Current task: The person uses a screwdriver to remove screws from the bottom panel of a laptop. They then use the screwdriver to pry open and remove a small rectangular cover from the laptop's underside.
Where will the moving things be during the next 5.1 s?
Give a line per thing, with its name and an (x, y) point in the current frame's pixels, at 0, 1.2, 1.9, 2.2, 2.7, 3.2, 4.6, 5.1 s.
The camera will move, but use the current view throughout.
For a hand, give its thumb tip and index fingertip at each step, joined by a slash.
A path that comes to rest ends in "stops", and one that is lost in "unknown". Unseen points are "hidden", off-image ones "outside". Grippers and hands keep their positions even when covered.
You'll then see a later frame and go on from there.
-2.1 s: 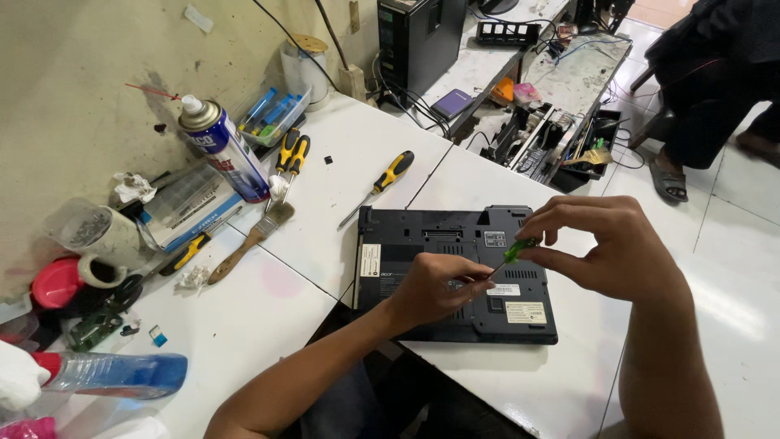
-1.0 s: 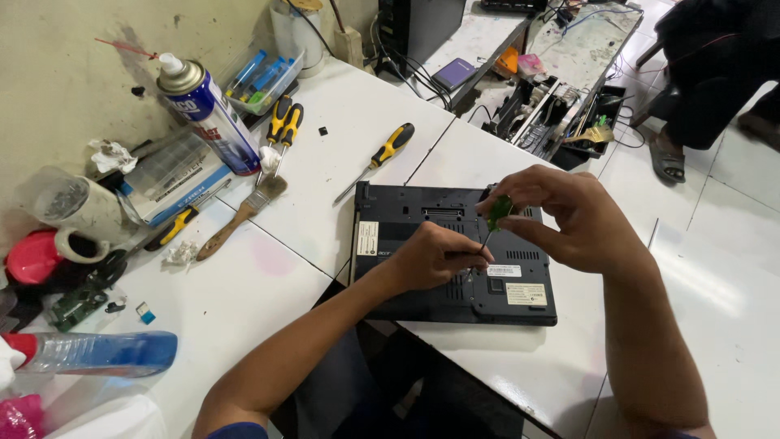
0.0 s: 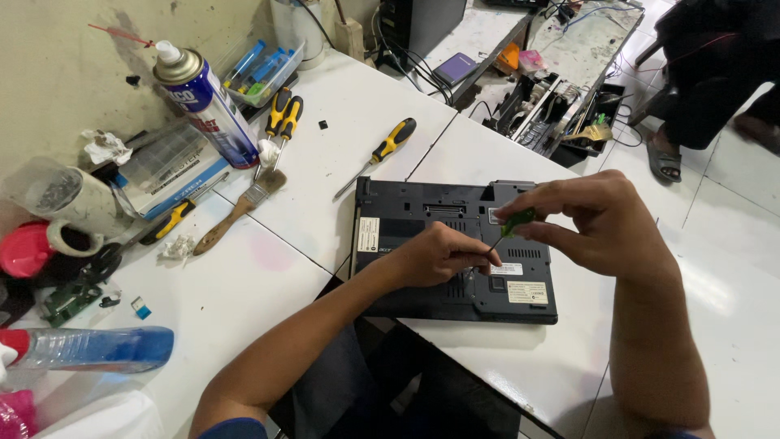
green-handled screwdriver: (507, 230) hidden (501, 222) (483, 232) (505, 240) (518, 224) (516, 227) (519, 247)
left hand: (486, 264)/(499, 264) (495, 255)/(497, 264) (493, 251)/(498, 256) (492, 250)/(490, 257) (499, 265)/(511, 247) (496, 260)/(505, 247) (495, 263)/(507, 250) (501, 290)/(519, 273)
right hand: (511, 235)/(504, 213) (519, 203)/(522, 245) (484, 224)/(478, 203) (486, 240)/(462, 216) (511, 254)/(488, 227) (501, 233)/(530, 215) (498, 234)/(515, 215) (526, 259)/(515, 236)

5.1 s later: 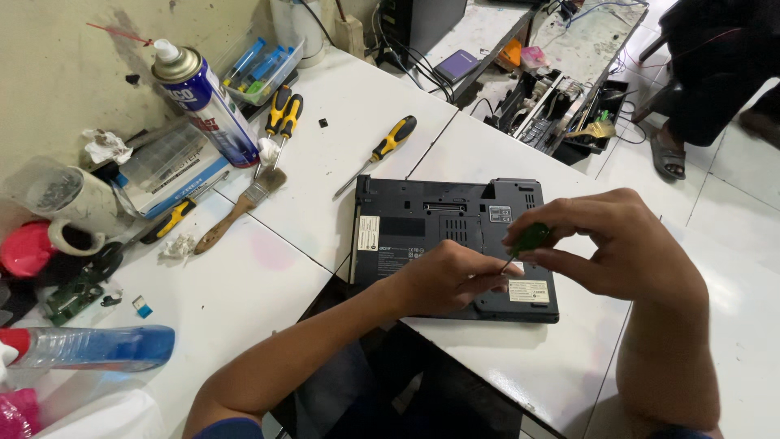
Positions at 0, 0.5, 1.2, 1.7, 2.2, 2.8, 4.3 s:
right hand: (526, 258)/(515, 235) (515, 256)/(505, 235) (515, 264)/(509, 240) (520, 261)/(501, 239) (515, 279)/(506, 238) (517, 264)/(506, 235) (525, 262)/(530, 237)

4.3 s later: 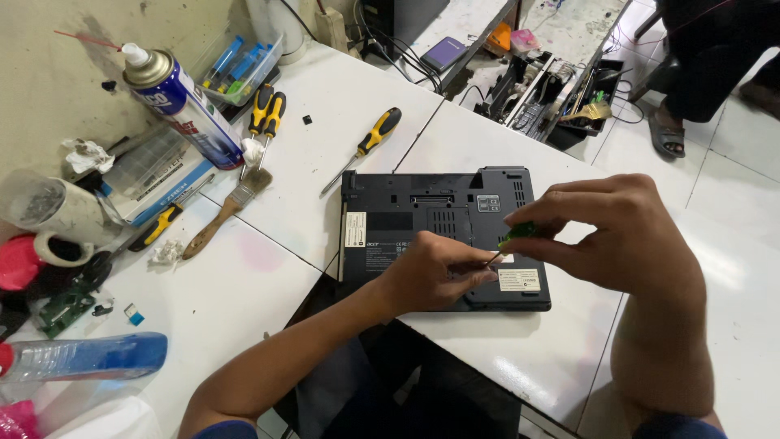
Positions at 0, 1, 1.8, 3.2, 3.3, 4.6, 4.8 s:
green-handled screwdriver: (508, 240) (513, 249) (507, 243) (504, 249) (507, 248) (508, 251) (514, 260)
left hand: (491, 279)/(502, 258) (490, 281)/(506, 264) (487, 281)/(496, 279) (490, 286)/(493, 285) (490, 285)/(493, 285) (496, 275)/(501, 261) (491, 277)/(511, 272)
right hand: (505, 253)/(509, 227) (514, 271)/(501, 237) (517, 246)/(505, 227) (535, 258)/(518, 236) (534, 258)/(521, 239) (506, 259)/(511, 243) (550, 270)/(521, 253)

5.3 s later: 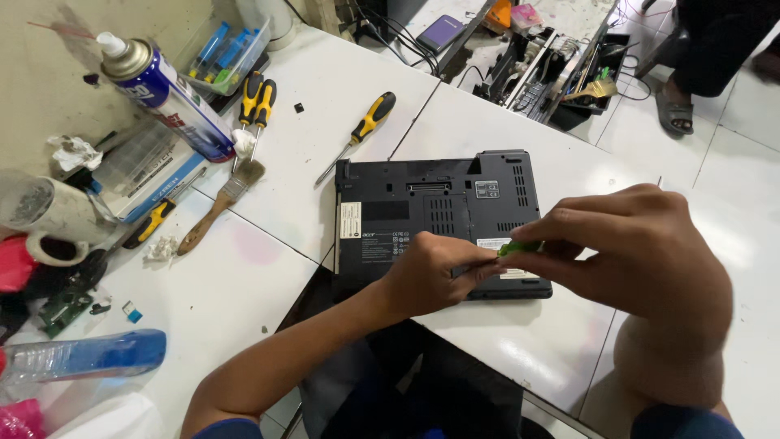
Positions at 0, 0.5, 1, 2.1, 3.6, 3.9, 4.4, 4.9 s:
green-handled screwdriver: (509, 249) (511, 248) (523, 226) (520, 226) (511, 240) (513, 262) (500, 229) (538, 217)
left hand: (499, 271)/(501, 259) (494, 271)/(508, 258) (494, 269)/(506, 250) (498, 273)/(502, 247) (488, 270)/(504, 265) (489, 277)/(497, 282) (481, 266)/(492, 272) (463, 268)/(474, 248)
right hand: (504, 269)/(520, 244) (537, 261)/(516, 241) (527, 231)/(526, 210) (500, 241)/(520, 225) (489, 261)/(479, 233) (525, 280)/(485, 263) (484, 254)/(500, 231) (524, 234)/(530, 213)

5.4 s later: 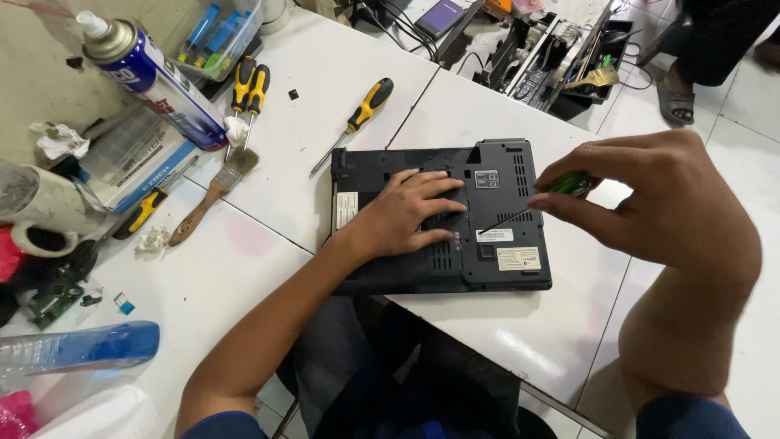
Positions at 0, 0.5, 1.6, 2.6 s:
green-handled screwdriver: (547, 196) (558, 189) (555, 159) (549, 176)
left hand: (451, 238)/(464, 210) (414, 187)/(421, 171) (308, 124)/(309, 107) (300, 111)/(296, 109)
right hand: (532, 208)/(541, 192) (541, 199)/(553, 183) (527, 163)/(540, 161) (520, 185)/(547, 189)

